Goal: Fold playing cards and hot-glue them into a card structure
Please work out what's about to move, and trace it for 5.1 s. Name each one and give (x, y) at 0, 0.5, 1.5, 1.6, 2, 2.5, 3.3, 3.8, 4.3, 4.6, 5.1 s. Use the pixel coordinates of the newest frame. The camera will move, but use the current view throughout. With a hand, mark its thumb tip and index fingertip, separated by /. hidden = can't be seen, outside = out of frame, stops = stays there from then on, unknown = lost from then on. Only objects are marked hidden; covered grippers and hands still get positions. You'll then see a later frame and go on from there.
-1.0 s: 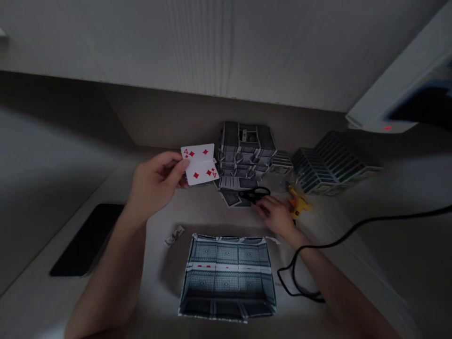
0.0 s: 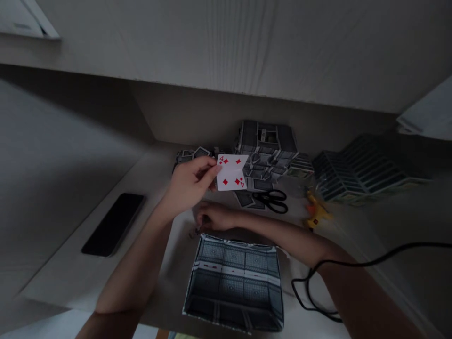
four of diamonds playing card: (231, 172) (232, 171) (243, 181) (244, 184) (245, 185) (248, 188) (243, 199) (243, 205) (246, 205) (245, 193) (248, 202)
small joker card strip: (195, 232) (262, 195) (279, 190) (277, 189) (275, 188) (277, 187) (270, 193) (269, 195) (266, 194) (259, 175) (269, 182)
left hand: (221, 169)/(220, 172) (224, 169)/(222, 171) (236, 177)/(232, 178) (237, 179)/(234, 180) (237, 180)/(235, 180) (241, 184)/(240, 180) (248, 191)/(247, 184) (247, 197)/(246, 195) (252, 195)/(246, 198) (248, 182)/(244, 185) (251, 190)/(238, 201)
right hand: (202, 231)/(201, 227) (259, 198)/(261, 196) (271, 188)/(270, 180) (269, 187)/(272, 182) (269, 183)/(275, 182) (268, 183)/(273, 181) (263, 195)/(263, 189) (260, 197)/(260, 192) (261, 193)/(261, 186) (258, 187)/(258, 186) (255, 194)/(256, 201)

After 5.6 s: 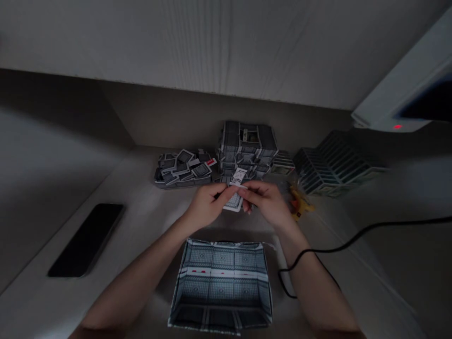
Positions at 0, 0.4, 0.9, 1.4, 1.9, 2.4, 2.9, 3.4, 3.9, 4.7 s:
four of diamonds playing card: (234, 200) (233, 198) (206, 180) (220, 194) (238, 209) (271, 215) (252, 205) (258, 205) (252, 210) (247, 210)
small joker card strip: (239, 178) (240, 178) (210, 160) (229, 181) (249, 192) (282, 198) (267, 208) (254, 218) hidden hidden
open box made of playing cards: (222, 283) (222, 283) (222, 283) (222, 283) (222, 283) (220, 286) (216, 265) (216, 264) (215, 272) (215, 276)
black glue gun power cord: (357, 235) (357, 235) (359, 233) (369, 219) stops
left hand: (235, 190)/(226, 206) (233, 191)/(221, 204) (207, 172)/(197, 190) (221, 188)/(219, 194) (241, 196)/(237, 207) (227, 245)/(223, 247) (211, 221)/(214, 201) (218, 206)/(223, 203) (215, 212)/(215, 209) (220, 210)/(222, 213)
right hand: (237, 190)/(237, 195) (236, 189)/(235, 195) (316, 169)/(313, 177) (302, 313)/(295, 311) (244, 211)/(243, 206) (274, 205)/(276, 205) (261, 212)/(255, 202) (262, 207)/(261, 209) (257, 214)/(254, 216) (251, 212)/(249, 213)

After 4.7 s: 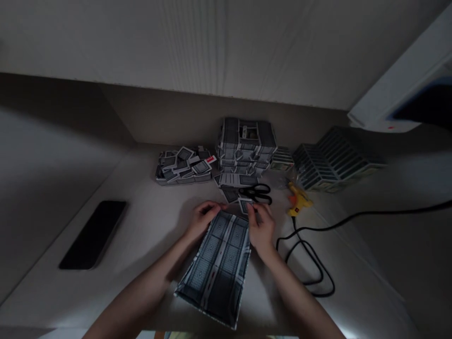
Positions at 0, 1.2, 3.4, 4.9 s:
four of diamonds playing card: (246, 206) (224, 205) (223, 208) (221, 208)
open box made of playing cards: (215, 267) (225, 264) stops
right hand: (250, 208)/(248, 209) (227, 207)/(220, 203) (231, 207)/(226, 208) (227, 210)/(225, 212)

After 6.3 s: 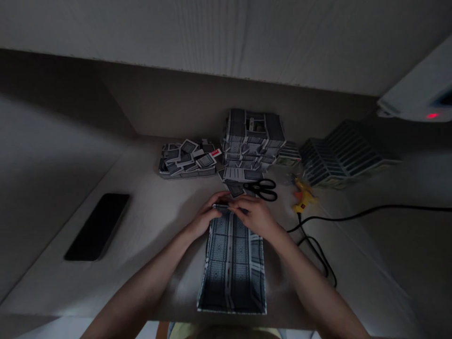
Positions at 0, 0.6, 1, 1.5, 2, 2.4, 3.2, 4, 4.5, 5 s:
folded card with red-marked tab: (208, 159) (208, 159) (208, 159) (205, 160) (224, 173) (253, 203) (248, 206) (244, 207) (243, 204) (241, 204)
left hand: (220, 215)/(232, 194) (218, 204)/(228, 199) (220, 212)/(227, 207) (223, 208)/(230, 208) stops
right hand: (231, 208)/(229, 212) (241, 206)/(236, 204) (243, 210)/(229, 208) (213, 159)/(205, 156) (231, 173)/(228, 173) (261, 205)/(258, 202) (253, 210)/(249, 205) (243, 210)/(244, 212) (243, 211)/(247, 212) (250, 213)/(243, 210)

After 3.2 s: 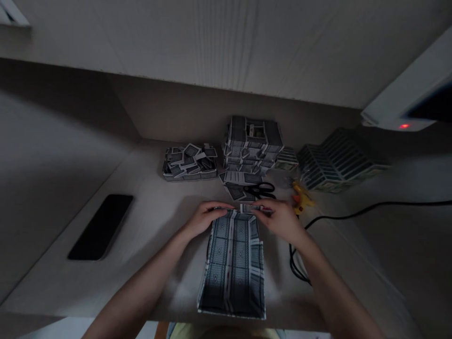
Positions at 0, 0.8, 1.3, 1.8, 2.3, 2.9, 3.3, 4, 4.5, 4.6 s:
open box made of playing cards: (232, 263) (232, 262) (230, 264) (229, 265) (236, 254) stops
folded card with red-marked tab: (249, 207) (245, 208) (244, 205) (242, 205) (236, 200) (236, 202) stops
right hand: (254, 211)/(249, 207) (243, 211)/(244, 213) (244, 212)/(248, 213) (250, 214)/(244, 211) (244, 202)/(240, 201) (245, 208)/(237, 203) (246, 208)/(237, 205) (242, 205)/(238, 204) (239, 208)/(239, 205) (245, 208)/(242, 210)

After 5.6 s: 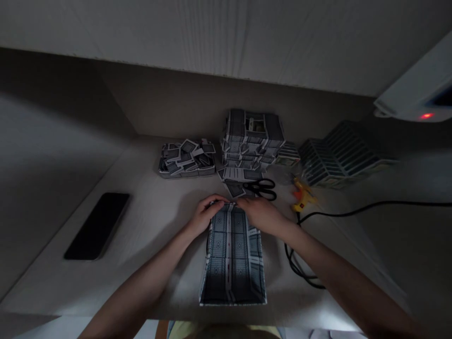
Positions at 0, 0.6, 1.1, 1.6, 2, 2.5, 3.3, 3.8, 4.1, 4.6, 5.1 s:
open box made of playing cards: (233, 255) (233, 256) (233, 253) (234, 253) (232, 261) (227, 253) (233, 258) (238, 258) (243, 247) (245, 244) (247, 247)
folded dark-backed card: hidden hidden hidden hidden hidden (196, 155) (199, 153) (258, 204) (254, 205) (252, 201) (248, 200)
left hand: (224, 202)/(228, 204) (224, 202)/(227, 205) (225, 201)/(229, 202) (225, 200)/(230, 202) (217, 209)/(223, 206) (214, 209)/(223, 195) (214, 212)/(230, 198) (221, 208)/(229, 200) (223, 204)/(225, 200) (224, 200)/(224, 199) (225, 201)/(225, 199)
right hand: (245, 210)/(239, 210) (243, 209)/(238, 210) (245, 211)/(238, 207) (255, 208)/(243, 209) (234, 205)/(229, 207) (193, 159)/(189, 159) (197, 156)/(205, 157) (251, 213)/(252, 202) (252, 211)/(249, 206) (250, 207)/(250, 198) (251, 201)/(248, 199)

